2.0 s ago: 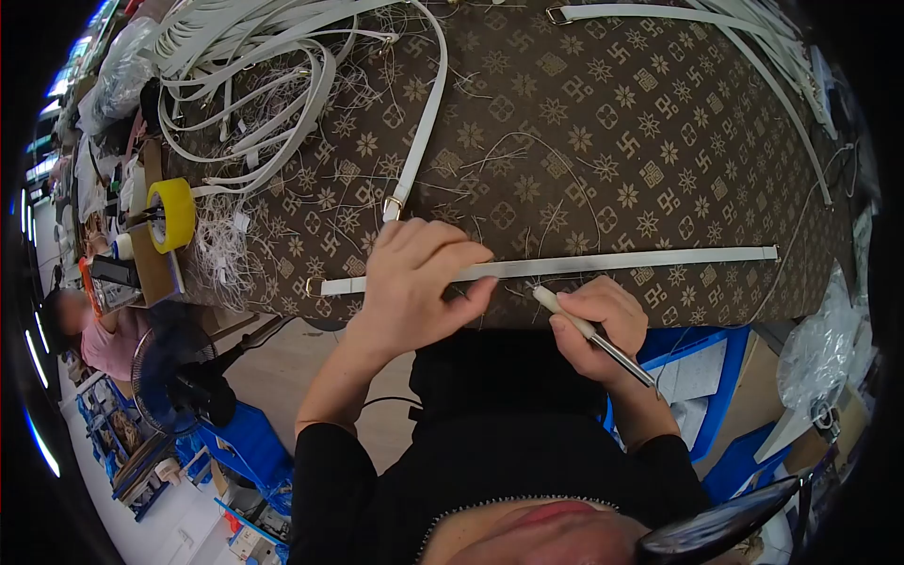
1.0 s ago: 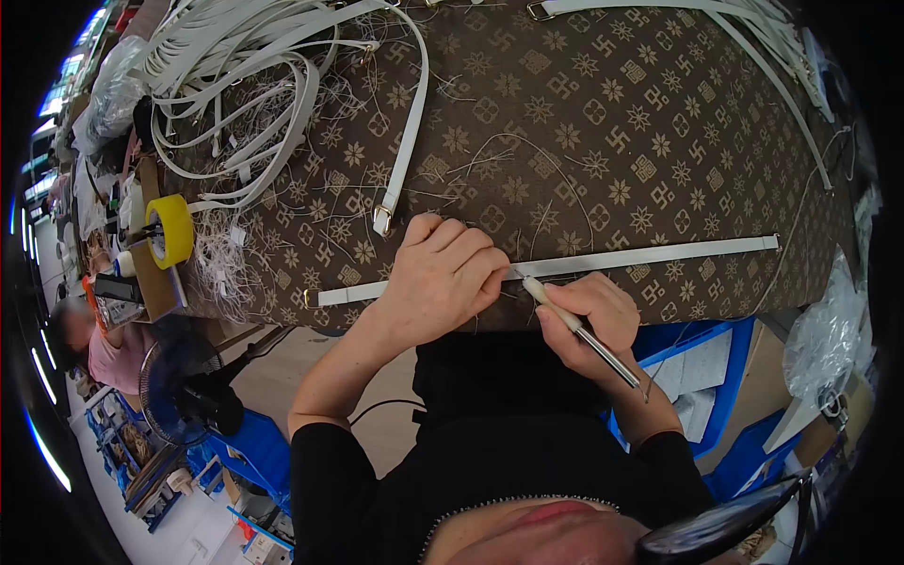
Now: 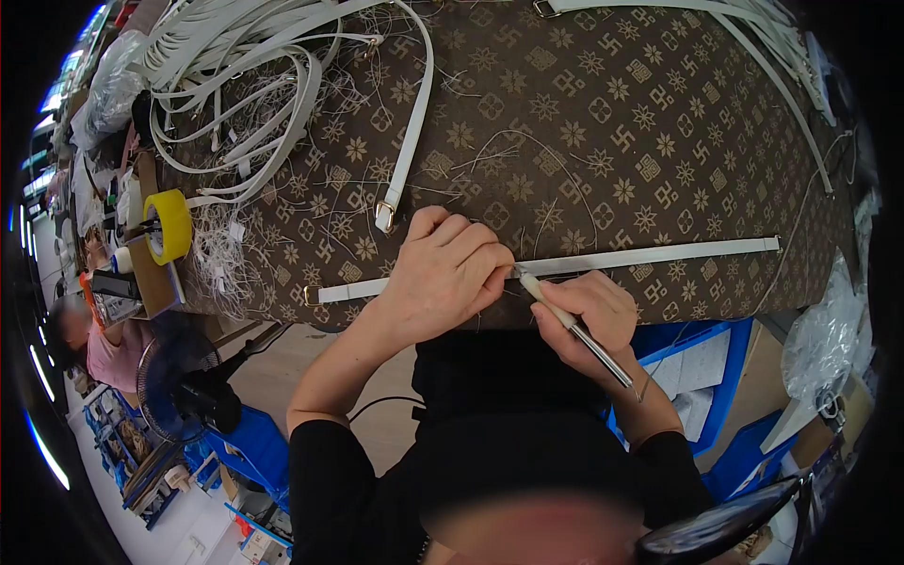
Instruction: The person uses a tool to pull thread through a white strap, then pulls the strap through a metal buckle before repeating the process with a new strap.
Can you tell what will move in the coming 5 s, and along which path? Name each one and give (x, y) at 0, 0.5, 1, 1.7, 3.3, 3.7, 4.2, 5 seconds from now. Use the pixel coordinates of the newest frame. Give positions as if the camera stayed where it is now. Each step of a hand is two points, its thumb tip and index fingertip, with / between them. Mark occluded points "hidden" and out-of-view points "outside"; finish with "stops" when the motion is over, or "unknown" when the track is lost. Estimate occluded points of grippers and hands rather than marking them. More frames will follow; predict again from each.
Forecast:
metal thread tool with cream tip: (593, 328) (600, 327) (584, 330) (570, 328) (565, 329) (565, 330) (564, 331) (629, 331)
white strap with metal buckles: (534, 267) (530, 267) (524, 268) (520, 269) hidden (516, 270) (515, 270) (522, 285)
left hand: (497, 268)/(503, 260) (429, 245)/(413, 242) (490, 278)/(481, 272) (478, 277)/(481, 274) unknown

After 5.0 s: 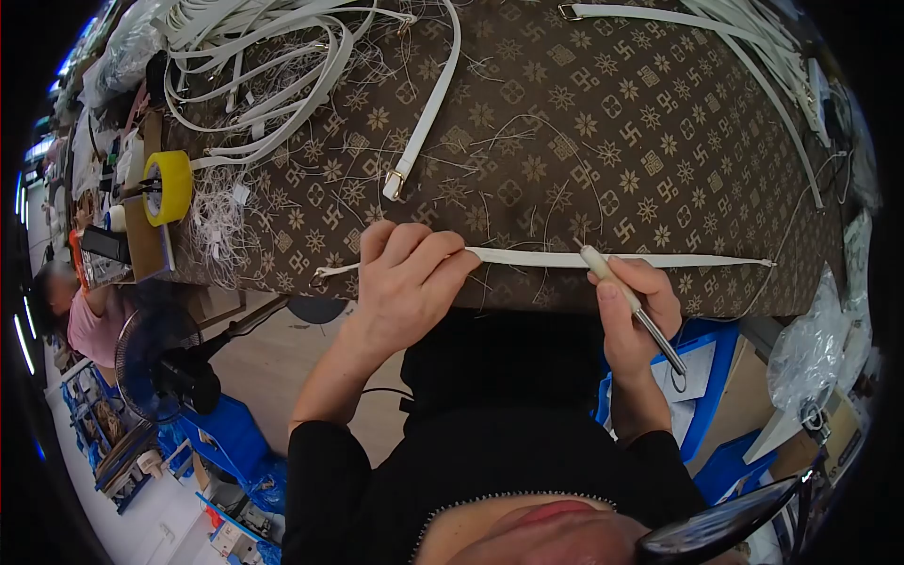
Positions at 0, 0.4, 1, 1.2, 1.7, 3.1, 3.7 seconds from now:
metal thread tool with cream tip: (634, 308) (624, 295) (623, 294) (626, 296) (625, 292) (626, 272) (602, 313)
white strap with metal buckles: (534, 258) (531, 259) (534, 259) (544, 261) (548, 247) stops
left hand: (463, 263)/(465, 263) (488, 277)/(491, 254) (518, 270)/(513, 246) (530, 274)/(526, 252) (526, 246)/(531, 241) (521, 260)/(526, 251) (507, 253)/(521, 234)
right hand: (602, 285)/(607, 264) (586, 275)/(594, 254) (585, 274)/(593, 252) (587, 275)/(596, 253) (591, 272)/(594, 251) (582, 248)/(594, 225) (560, 289)/(571, 272)

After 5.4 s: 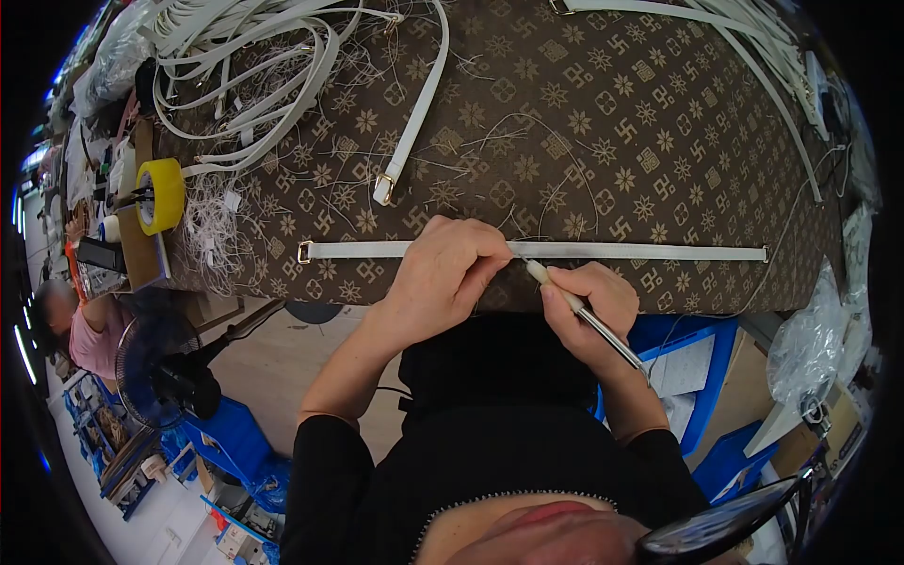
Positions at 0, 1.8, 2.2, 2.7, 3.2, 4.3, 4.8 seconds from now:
left hand: (498, 260)/(502, 255) (502, 268)/(509, 260) (501, 267)/(510, 257) (502, 266)/(511, 257) (503, 265)/(506, 261) (479, 264)/(477, 256) (482, 265)/(481, 257)

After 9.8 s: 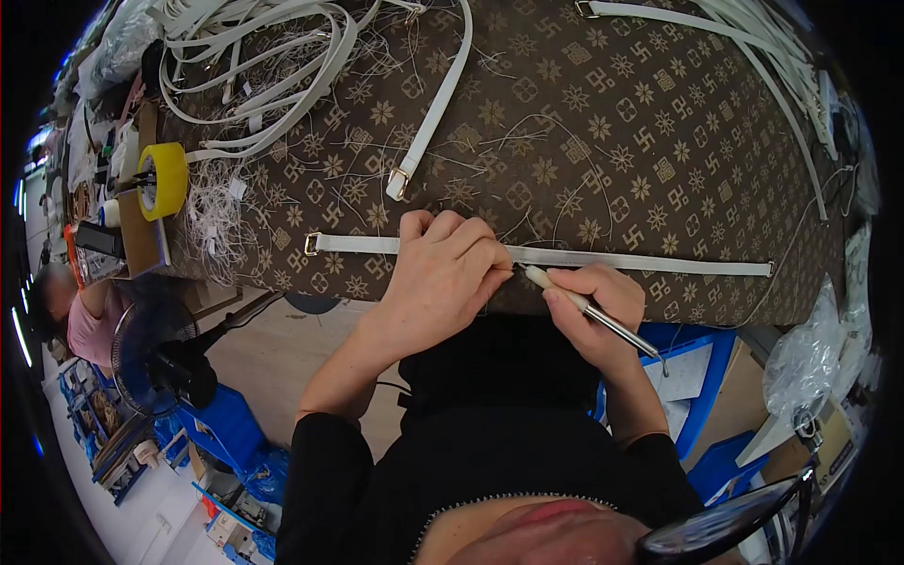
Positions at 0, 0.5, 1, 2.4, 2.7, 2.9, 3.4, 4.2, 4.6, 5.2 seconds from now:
metal thread tool with cream tip: (589, 309) (588, 309) (587, 310) (609, 317) (683, 303) (687, 295) (681, 295) (860, 187) (776, 158) (757, 241)
white strap with metal buckles: (534, 256) (534, 256) (533, 256) (567, 273) (538, 258) (497, 248) (472, 235) outside hidden hidden
white strap with metal buckles: (466, 8) (466, 8) (466, 8) (466, 8) (466, 8) (466, 8) (466, 8) outside outside (506, 204)
left hand: (499, 274)/(499, 266) (499, 274)/(499, 266) (499, 274)/(499, 266) (411, 256)/(426, 255) (365, 247)/(373, 223) (324, 241)/(325, 213) (214, 247)/(202, 211) (438, 4)/outside (689, 98)/(735, 85) (332, 222)/(314, 177)
right hand: (544, 293)/(553, 275) (543, 292)/(551, 276) (541, 292)/(551, 278) (582, 284)/(586, 272) (659, 272)/(669, 257) stops

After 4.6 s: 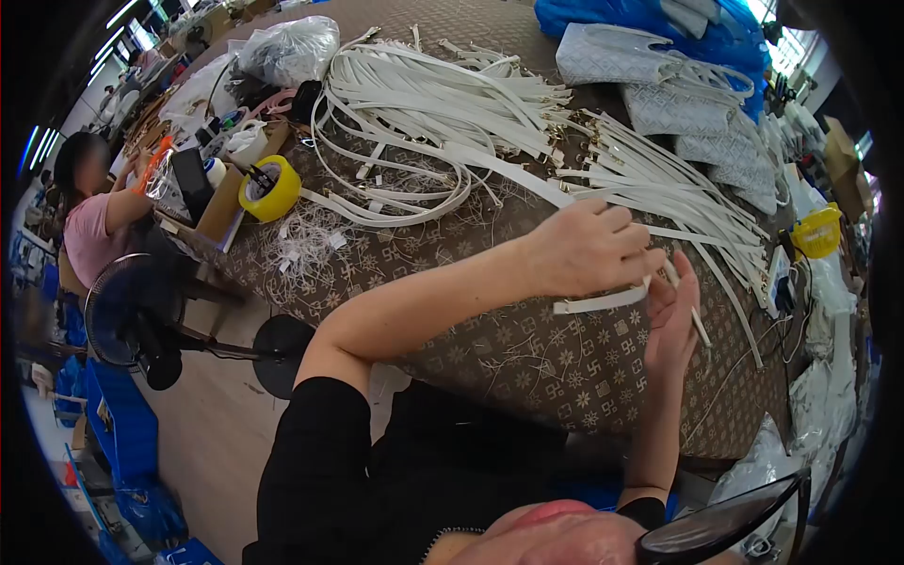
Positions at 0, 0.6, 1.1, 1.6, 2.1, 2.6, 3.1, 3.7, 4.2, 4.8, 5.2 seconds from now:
metal thread tool with cream tip: (686, 299) (682, 364) (693, 384) (666, 370) (626, 398) (605, 427) (604, 423) (621, 410) (602, 415) (599, 419) (596, 428)
white strap with metal buckles: (562, 201) (526, 323) (557, 334) (545, 325) (528, 361) (519, 372) (515, 373) (536, 383) stops
left hand: (628, 262)/(648, 254) (420, 293)/(431, 259) (415, 306)/(423, 299) (470, 304)/(482, 288) (510, 368)/(537, 364) (507, 384)/(535, 376) (529, 390)/(546, 376) (544, 395)/(550, 384) (544, 399)/(553, 389) (547, 391)/(549, 388) (559, 395)/(553, 390)
right hand: (695, 277)/(678, 255) (675, 337)/(679, 330) (693, 357)/(689, 347) (656, 343)/(654, 334) (608, 380)/(609, 371) (586, 411)/(586, 404) (586, 404)/(588, 397) (582, 401)/(596, 384) (573, 398)/(580, 398) (570, 404)/(582, 414) (564, 409)/(574, 418)

